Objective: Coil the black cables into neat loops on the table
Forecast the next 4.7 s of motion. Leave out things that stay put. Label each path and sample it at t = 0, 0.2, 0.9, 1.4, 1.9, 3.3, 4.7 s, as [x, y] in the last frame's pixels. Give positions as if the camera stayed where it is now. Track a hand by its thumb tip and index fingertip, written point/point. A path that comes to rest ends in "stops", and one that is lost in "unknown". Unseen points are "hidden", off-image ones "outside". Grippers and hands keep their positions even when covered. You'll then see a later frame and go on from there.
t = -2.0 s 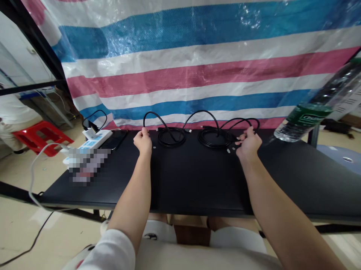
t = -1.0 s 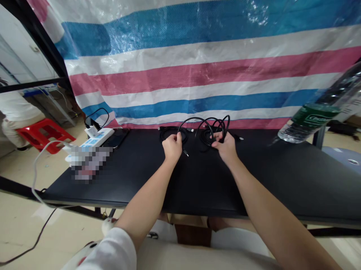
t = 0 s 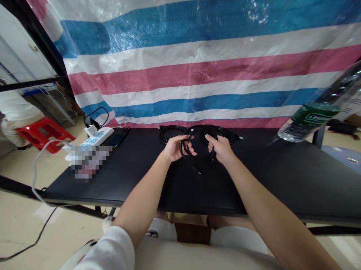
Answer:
black cable: [199, 144] [196, 149] [198, 147] [197, 148] [196, 149] [168, 132] [177, 134]
left hand: [187, 137]/[191, 138] [188, 138]/[186, 142] [192, 136]/[183, 141] [189, 135]/[187, 143] [189, 135]/[186, 138] [176, 144]/[171, 136] [179, 143]/[180, 137]
right hand: [201, 134]/[211, 143] [198, 138]/[208, 147] [203, 139]/[210, 142] [201, 139]/[209, 145] [198, 137]/[207, 146] [181, 134]/[184, 133] [231, 137]/[234, 137]

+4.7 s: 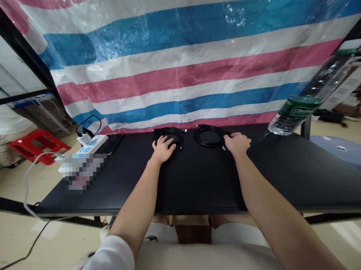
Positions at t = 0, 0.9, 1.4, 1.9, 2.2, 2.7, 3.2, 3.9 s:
black cable: [211, 137] [211, 132] [202, 132] [195, 132] [183, 135] [190, 155] [192, 130] [191, 132]
left hand: [173, 146]/[174, 140] [164, 140]/[162, 135] [186, 143]/[186, 139] [158, 127]/[159, 138] [145, 126]/[151, 138] [153, 125]/[158, 134] [143, 126]/[147, 136] [127, 133]/[132, 141]
right hand: [223, 136]/[227, 135] [218, 133]/[222, 134] [211, 131]/[216, 133] [234, 128]/[230, 131] [219, 140]/[221, 139] [208, 147]/[206, 147] [224, 128]/[230, 128] [265, 125]/[256, 129]

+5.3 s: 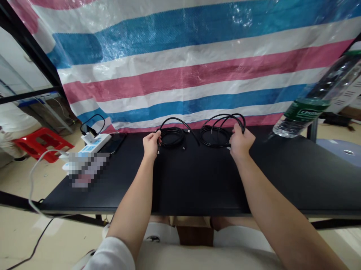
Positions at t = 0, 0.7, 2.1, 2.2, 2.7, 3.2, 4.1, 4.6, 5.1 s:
black cable: [203, 130] [201, 134] [167, 131] [165, 131] [165, 134] [166, 135] [172, 137] stops
left hand: [161, 130]/[159, 139] [188, 138]/[183, 139] [160, 135]/[159, 135] [160, 137]/[158, 135] [173, 143]/[168, 136] [175, 144]/[177, 143] stops

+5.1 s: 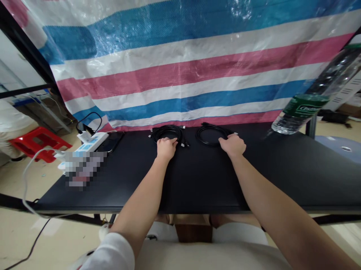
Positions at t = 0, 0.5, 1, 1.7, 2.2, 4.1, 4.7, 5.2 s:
black cable: [212, 134] [212, 134] [211, 135] [213, 133] [207, 133] [197, 129] [199, 125] [193, 128]
left hand: [175, 142]/[177, 139] [173, 138]/[172, 135] [172, 139]/[173, 137] [174, 138]/[171, 133] [188, 141]/[182, 128] [117, 140]/[127, 145] [144, 134]/[145, 135] [164, 132]/[163, 134]
right hand: [219, 140]/[224, 138] [219, 140]/[224, 138] [220, 140]/[226, 139] [226, 129]/[227, 129] [218, 130]/[223, 129] [279, 139]/[269, 139] [263, 122]/[257, 129] [213, 132]/[225, 132]

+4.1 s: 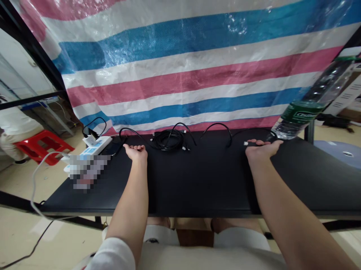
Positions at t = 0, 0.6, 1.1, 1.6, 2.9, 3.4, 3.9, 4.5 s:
black cable: [197, 134] [200, 130] [194, 133] [199, 137] [201, 140] [185, 136] [169, 135] [178, 143]
coiled black cable bundle: [169, 140] [169, 140] [169, 140] [169, 140] [169, 140] [169, 140] [169, 140] [177, 144]
left hand: [122, 144]/[131, 148] [147, 138]/[147, 139] [166, 137]/[165, 138] [174, 138]/[170, 142] [194, 143]/[188, 150] [174, 133]/[168, 139] [162, 141]/[156, 136] [159, 141]/[155, 138]
right hand: [278, 144]/[268, 144] [262, 127]/[256, 134] [213, 136]/[225, 137] [208, 139]/[224, 136] [214, 127]/[215, 143] [192, 135]/[194, 139] [175, 131]/[176, 133] [189, 143]/[187, 135]

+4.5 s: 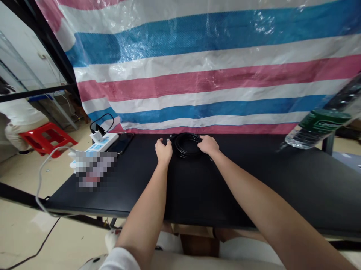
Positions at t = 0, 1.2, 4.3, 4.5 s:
black cable: [187, 145] [223, 143] [201, 135] [203, 135]
coiled black cable bundle: [187, 146] [225, 144] stops
left hand: [168, 141]/[163, 138] [175, 147]/[174, 144] [135, 141]/[138, 143] [143, 137]/[145, 140]
right hand: [199, 145]/[196, 136] [236, 142]/[236, 142] [299, 156]/[299, 153] [290, 143]/[291, 142]

